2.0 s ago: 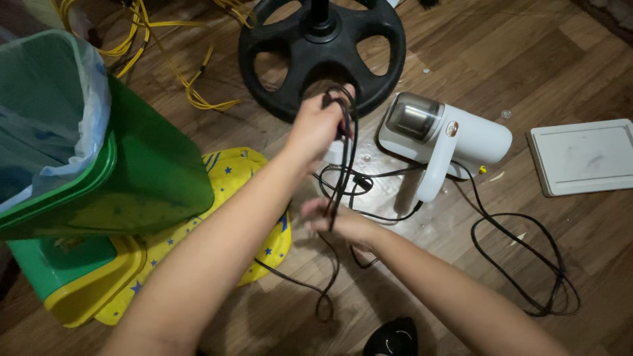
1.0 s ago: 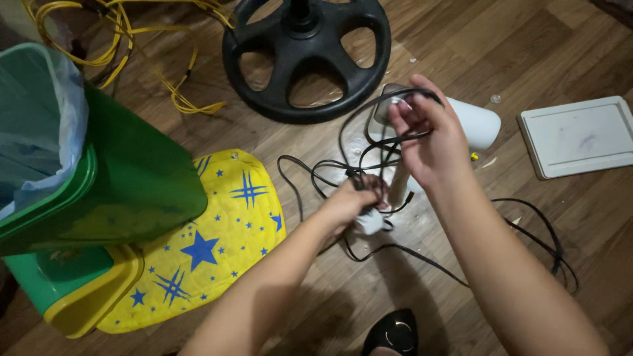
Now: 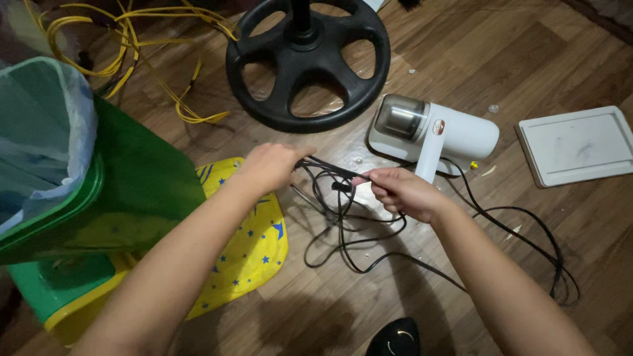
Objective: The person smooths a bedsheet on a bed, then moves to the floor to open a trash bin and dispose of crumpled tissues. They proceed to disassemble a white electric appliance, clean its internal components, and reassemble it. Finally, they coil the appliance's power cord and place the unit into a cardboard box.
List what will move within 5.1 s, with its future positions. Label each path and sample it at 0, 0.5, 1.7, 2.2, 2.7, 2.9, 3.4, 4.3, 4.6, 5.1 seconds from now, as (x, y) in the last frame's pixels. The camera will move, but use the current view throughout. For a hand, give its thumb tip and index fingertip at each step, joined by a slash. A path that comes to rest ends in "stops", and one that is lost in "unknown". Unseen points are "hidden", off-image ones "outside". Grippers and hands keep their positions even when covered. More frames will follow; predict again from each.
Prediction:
black power cord with white plug: (331, 183) (328, 179) (360, 169) (340, 189) (314, 180) (298, 169) (310, 188) (278, 228) (281, 222) (281, 189)
left hand: (291, 174)/(310, 152) (292, 149)/(300, 135) (313, 177)/(312, 169) (309, 168)/(315, 158) (269, 161)/(277, 144) (232, 157)/(239, 139) (246, 169)/(247, 166) (218, 198)/(231, 191) (235, 206)/(239, 204) (221, 176)/(234, 168)
right hand: (371, 175)/(355, 184) (347, 215)/(348, 214) (413, 158)/(426, 136) (350, 217)/(345, 202) (329, 209)/(330, 171) (332, 193)/(325, 183) (347, 201)/(335, 177) (294, 262)/(279, 224) (310, 240)/(294, 200) (323, 212)/(322, 206)

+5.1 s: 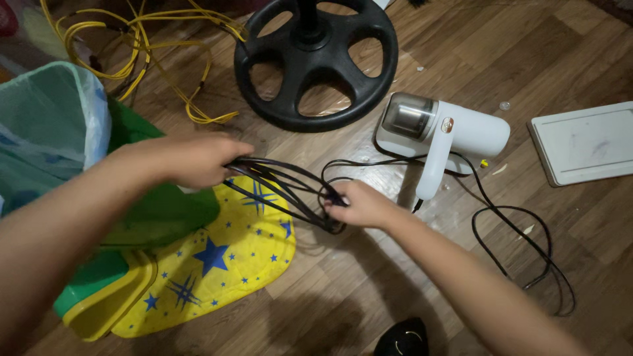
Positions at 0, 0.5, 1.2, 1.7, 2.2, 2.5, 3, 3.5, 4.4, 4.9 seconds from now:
black power cord with white plug: (287, 188) (326, 155) (381, 111) (298, 130) (326, 108) (364, 115) (378, 57) (308, 129) (246, 56) (351, 115)
left hand: (228, 176)/(241, 168) (290, 186)/(287, 169) (320, 103)/(331, 72) (250, 36)/outside (308, 172)/(320, 151) (365, 191)/(378, 175) (317, 92)/(319, 70) (233, 43)/(242, 12) (207, 78)/(214, 49) (354, 214)/(386, 203)
right hand: (329, 212)/(327, 205) (364, 136)/(373, 136) (438, 133)/(436, 131) (311, 205)/(310, 211) (355, 13)/outside outside (476, 40)/outside (330, 181)/(332, 156) (333, 18)/outside outside

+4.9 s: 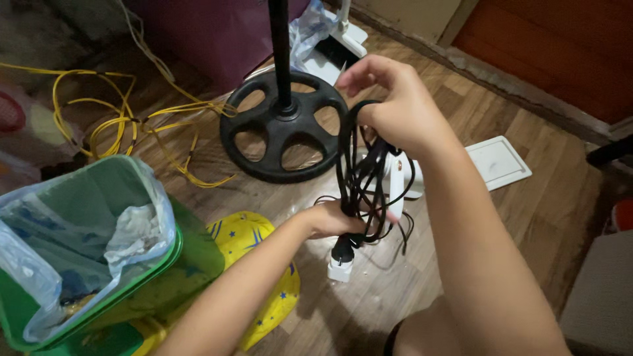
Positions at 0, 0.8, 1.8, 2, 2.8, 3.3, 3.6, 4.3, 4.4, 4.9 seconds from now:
white handheld vacuum: (401, 176) (401, 176) (401, 176) (401, 176) (401, 176) (401, 176) (407, 177) (423, 176) (418, 170) (390, 187)
black power cord with white plug: (364, 173) (310, 170) (409, 200) (401, 187) (340, 187) (318, 179) (324, 159) (415, 161) (419, 158) (382, 172)
left hand: (364, 235)/(383, 224) (274, 150)/(278, 135) (428, 221)/(426, 198) (422, 196)/(415, 183) (307, 183)/(305, 175) (288, 158)/(290, 144) (280, 162)/(274, 134) (404, 184)/(416, 173) (424, 180)/(435, 168) (355, 196)/(352, 194)
right hand: (361, 116)/(341, 86) (338, 183)/(347, 173) (400, 155)/(391, 110) (396, 155)/(386, 117) (379, 187)/(373, 181) (347, 201)/(353, 204) (373, 150)/(377, 149) (451, 136)/(452, 121) (457, 135)/(454, 120) (413, 145)/(415, 141)

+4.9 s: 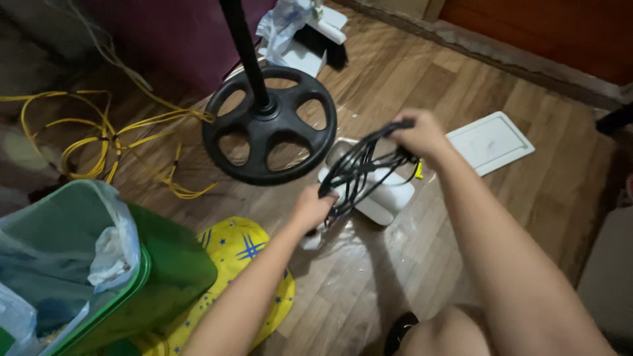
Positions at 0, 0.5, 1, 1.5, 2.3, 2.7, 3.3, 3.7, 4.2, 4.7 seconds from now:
white handheld vacuum: (368, 184) (361, 186) (356, 195) (366, 262) outside outside outside outside outside outside
black power cord with white plug: (361, 168) (354, 188) (368, 205) (371, 266) outside outside outside outside outside outside
left hand: (335, 195)/(333, 193) (341, 214)/(327, 204) (353, 229)/(340, 214) (348, 287)/(339, 274) outside outside outside outside outside outside
right hand: (390, 136)/(392, 132) (363, 171)/(379, 154) (376, 206)/(396, 194) outside outside outside outside outside outside outside

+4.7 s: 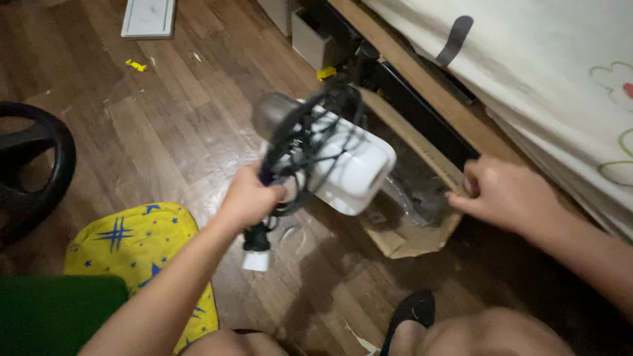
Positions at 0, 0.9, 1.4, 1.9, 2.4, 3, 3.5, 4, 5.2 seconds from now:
white handheld vacuum: (324, 153) (345, 184) (369, 164) hidden hidden hidden hidden hidden hidden
black power cord with white plug: (302, 148) (353, 190) (383, 182) (369, 216) hidden hidden hidden hidden hidden
brown cardboard box: (408, 183) (393, 161) (371, 164) (385, 167) (396, 165) (391, 143) (382, 145) (382, 145) hidden
left hand: (281, 189)/(278, 176) (315, 206)/(311, 193) (390, 171)/(382, 162) (369, 189)/(363, 182) (332, 170)/(314, 142) (355, 160)/(347, 120) (232, 164)/(225, 123) (179, 163)/(140, 123) outside
right hand: (448, 200)/(471, 194) (423, 170)/(435, 171) (399, 180)/(410, 179) (392, 212)/(374, 181) (397, 200)/(369, 183) (412, 175)/(411, 147) (284, 157)/(256, 110) (208, 161)/(182, 107) outside/(107, 326)

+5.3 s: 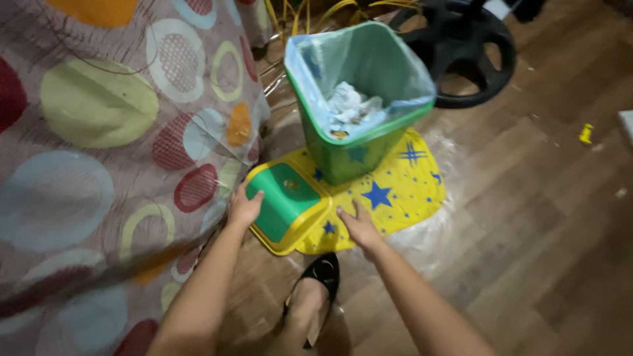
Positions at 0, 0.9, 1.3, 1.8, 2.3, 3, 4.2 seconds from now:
green and yellow swing lid: (285, 205) (245, 182) (278, 97) (374, 61) (375, 67) (376, 34) (259, 34)
green trash bin with liner: (356, 99) (356, 99) (356, 99) (356, 99) (356, 99) (343, 92) (276, 69)
left hand: (261, 193)/(244, 181) (194, 190)/(177, 182) (193, 104)/(176, 79) (331, 11)/outside (351, 15)/outside (297, 49)/(271, 32) (237, 36)/(215, 37)
right hand: (340, 212)/(354, 202) (271, 231)/(277, 218) (282, 218)/(345, 154) (355, 124)/(409, 94) (351, 124)/(409, 92) (445, 56)/(495, 16) (318, 48)/(367, 25)

